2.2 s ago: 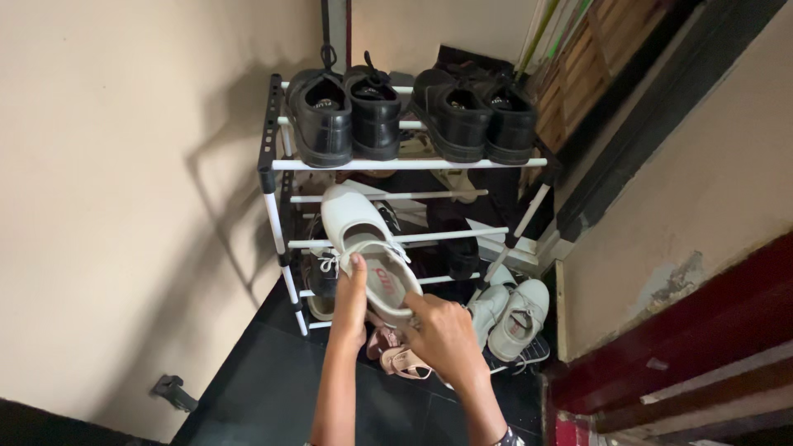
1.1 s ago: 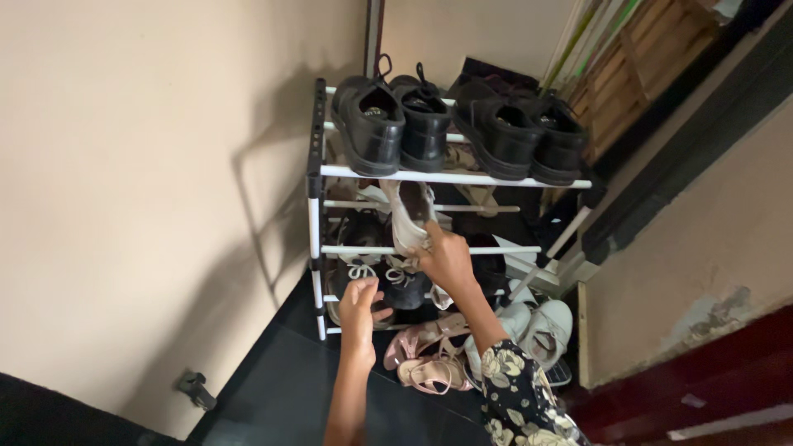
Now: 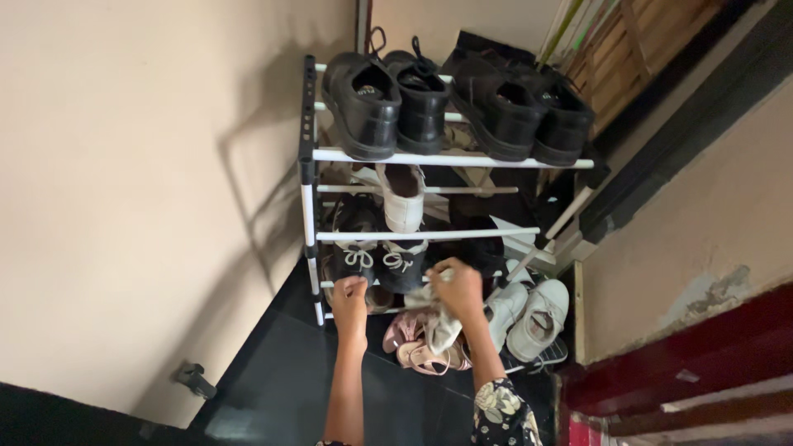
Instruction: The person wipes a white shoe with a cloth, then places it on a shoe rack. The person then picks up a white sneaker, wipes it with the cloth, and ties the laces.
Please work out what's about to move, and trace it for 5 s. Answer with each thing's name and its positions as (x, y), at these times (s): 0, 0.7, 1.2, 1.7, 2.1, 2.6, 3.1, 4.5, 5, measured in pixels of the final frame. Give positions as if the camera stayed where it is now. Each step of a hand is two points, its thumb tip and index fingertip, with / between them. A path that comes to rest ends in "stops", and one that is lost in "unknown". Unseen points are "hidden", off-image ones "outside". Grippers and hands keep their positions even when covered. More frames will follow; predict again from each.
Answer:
off-white cloth: (441, 325) (406, 304) (407, 305) (412, 316) (476, 339) (500, 376) (495, 385) (498, 375) (502, 364)
white lace-up sneaker: (539, 320) (539, 320) (539, 320) (539, 320) (539, 320) (548, 306) (544, 305) (544, 319) (556, 315)
white lace-up sneaker: (503, 312) (503, 312) (503, 312) (503, 312) (503, 312) (503, 312) (509, 307) (516, 309) (471, 323)
left hand: (364, 283)/(362, 281) (372, 265)/(353, 233) (359, 258)/(342, 233) (355, 266)/(340, 240) (404, 301)/(387, 283) (446, 315)/(444, 303) (490, 342)/(484, 309) (483, 347)/(495, 343) (454, 362)/(457, 348)
right hand: (429, 273)/(437, 269) (390, 286)/(413, 240) (393, 273)/(404, 240) (402, 280)/(419, 247) (486, 305)/(496, 296) (512, 330)/(523, 322) (505, 346)/(509, 341) (518, 343)/(531, 343) (523, 339)/(538, 339)

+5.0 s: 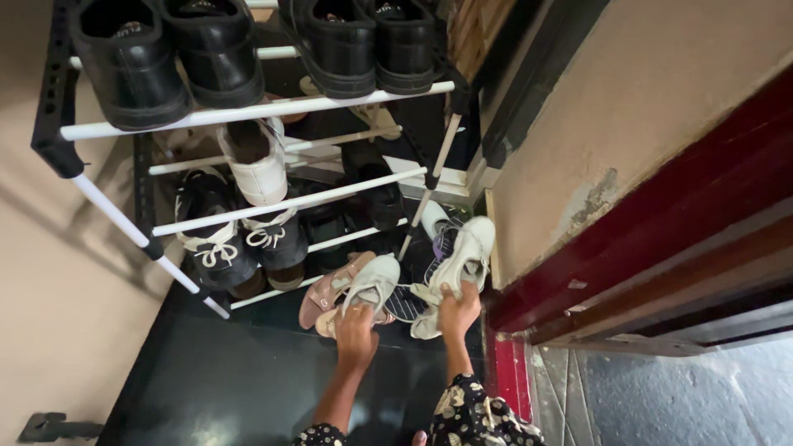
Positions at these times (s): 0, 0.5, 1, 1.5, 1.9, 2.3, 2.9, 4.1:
off-white cloth: (426, 315) (427, 293) (448, 307) (414, 287) (414, 263) (419, 268) (427, 277) (366, 187)
white lace-up sneaker: (466, 258) (471, 219) (468, 240) (461, 206) (467, 173) (367, 176) (304, 184) (324, 248)
white lace-up sneaker: (370, 289) (370, 294) (367, 295) (375, 297) (355, 319) (314, 364) stops
left hand: (373, 326)/(373, 311) (369, 331)/(363, 320) (381, 325)/(371, 320) (381, 276)/(379, 272) (394, 246)/(404, 251) (350, 242)/(380, 220) (280, 236)/(311, 210) (350, 273)/(373, 263)
right hand: (445, 285)/(460, 281) (449, 266)/(461, 264) (461, 268)/(479, 259) (433, 260)/(447, 261) (430, 268)/(431, 261) (387, 282)/(397, 267) (493, 255)/(489, 258) (398, 194)/(395, 173)

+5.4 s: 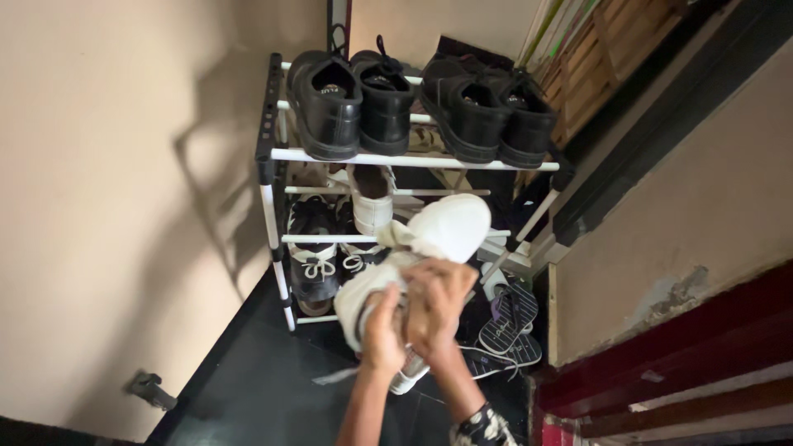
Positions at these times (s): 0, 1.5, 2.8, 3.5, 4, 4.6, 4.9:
off-white cloth: (404, 243) (470, 283) (425, 296) (458, 263) (493, 253) (462, 264) (524, 263)
white lace-up sneaker: (415, 258) (447, 250) (427, 284) (401, 270) (419, 276) (431, 263) (448, 273)
left hand: (389, 288)/(408, 277) (387, 279)/(419, 261) (452, 324)/(446, 294) (425, 299)/(421, 288) (432, 309)/(432, 297) (396, 283)/(414, 281) (416, 292)/(431, 276)
right hand: (414, 281)/(410, 272) (475, 284)/(494, 277) (440, 286)/(418, 278) (486, 268)/(474, 258) (514, 260)/(515, 240) (470, 270)/(479, 254) (513, 269)/(532, 259)

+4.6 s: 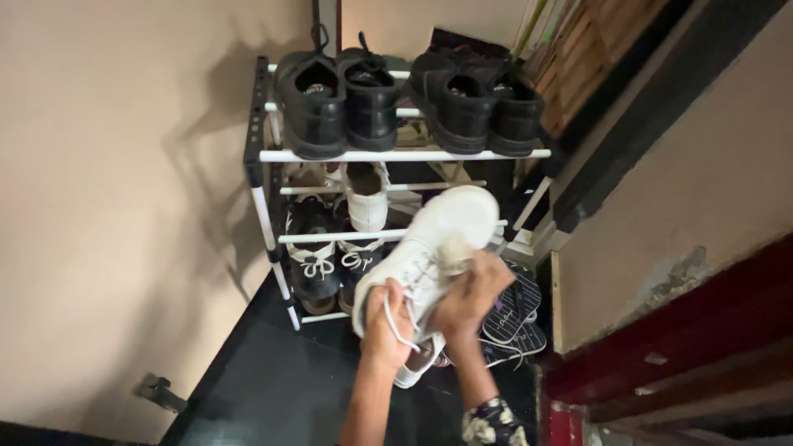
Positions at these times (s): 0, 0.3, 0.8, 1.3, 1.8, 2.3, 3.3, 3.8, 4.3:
off-white cloth: (454, 256) (513, 252) (387, 332) (424, 333) (456, 334) (512, 345) (435, 342) (488, 364) (475, 350)
white lace-up sneaker: (424, 258) (442, 267) (358, 236) (363, 237) (423, 287) (437, 259) (403, 216) (434, 261) (439, 242)
left hand: (389, 280)/(408, 277) (410, 288)/(425, 270) (306, 278)/(340, 247) (326, 276)/(347, 248) (427, 304)/(421, 299) (441, 289)/(438, 284) (404, 265)/(407, 264) (436, 282)/(438, 273) (441, 247)/(448, 230)
right hand: (462, 262)/(470, 246) (505, 258)/(523, 247) (353, 339)/(374, 315) (358, 341)/(371, 314) (500, 285)/(497, 277) (524, 275)/(520, 284) (436, 257)/(437, 258) (484, 312)/(489, 322) (462, 251)/(460, 247)

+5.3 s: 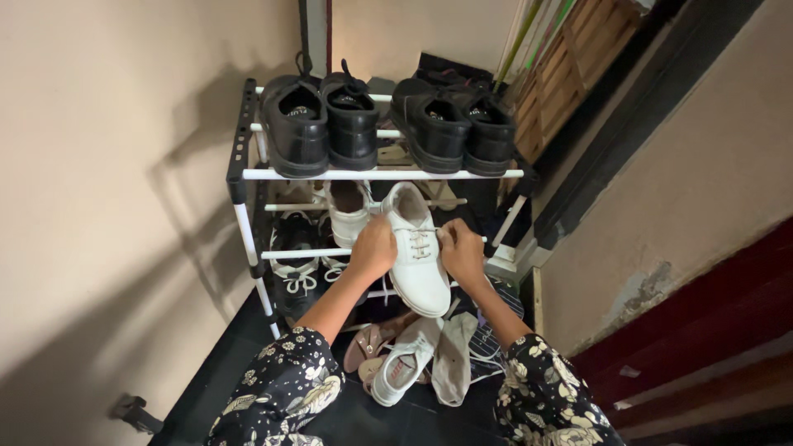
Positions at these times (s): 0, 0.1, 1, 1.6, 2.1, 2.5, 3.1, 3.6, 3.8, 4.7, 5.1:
left hand: (390, 232)/(386, 228) (387, 223)/(382, 216) (394, 201)/(403, 218) (374, 184)/(390, 201) (377, 209)/(371, 206) (405, 224)/(420, 214) (434, 232)/(425, 225) (419, 199)/(416, 197) (421, 204)/(418, 205) (410, 202)/(408, 202) (408, 203)/(408, 206)
right hand: (440, 231)/(444, 231) (445, 224)/(449, 224) (445, 217)/(442, 223) (458, 199)/(455, 202) (485, 210)/(481, 210) (481, 196)/(482, 190) (437, 209)/(434, 203) (456, 198)/(447, 187) (427, 222)/(430, 206) (415, 231)/(419, 200) (444, 221)/(444, 194)

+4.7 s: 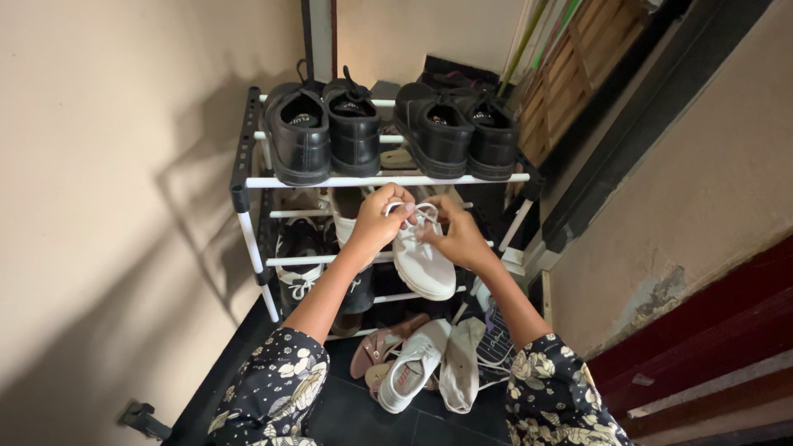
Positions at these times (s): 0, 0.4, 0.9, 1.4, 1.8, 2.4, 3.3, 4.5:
left hand: (414, 207)/(412, 206) (412, 208)/(412, 210) (357, 234)/(360, 228) (409, 230)/(416, 214) (406, 239)/(416, 223) (396, 240)/(422, 217) (427, 225)/(424, 213) (420, 215)/(425, 205)
right hand: (419, 235)/(423, 203) (448, 225)/(448, 197) (497, 244)/(496, 243) (437, 232)/(441, 227) (445, 230)/(449, 228) (467, 218)/(463, 206) (483, 200)/(480, 213) (437, 216)/(436, 207)

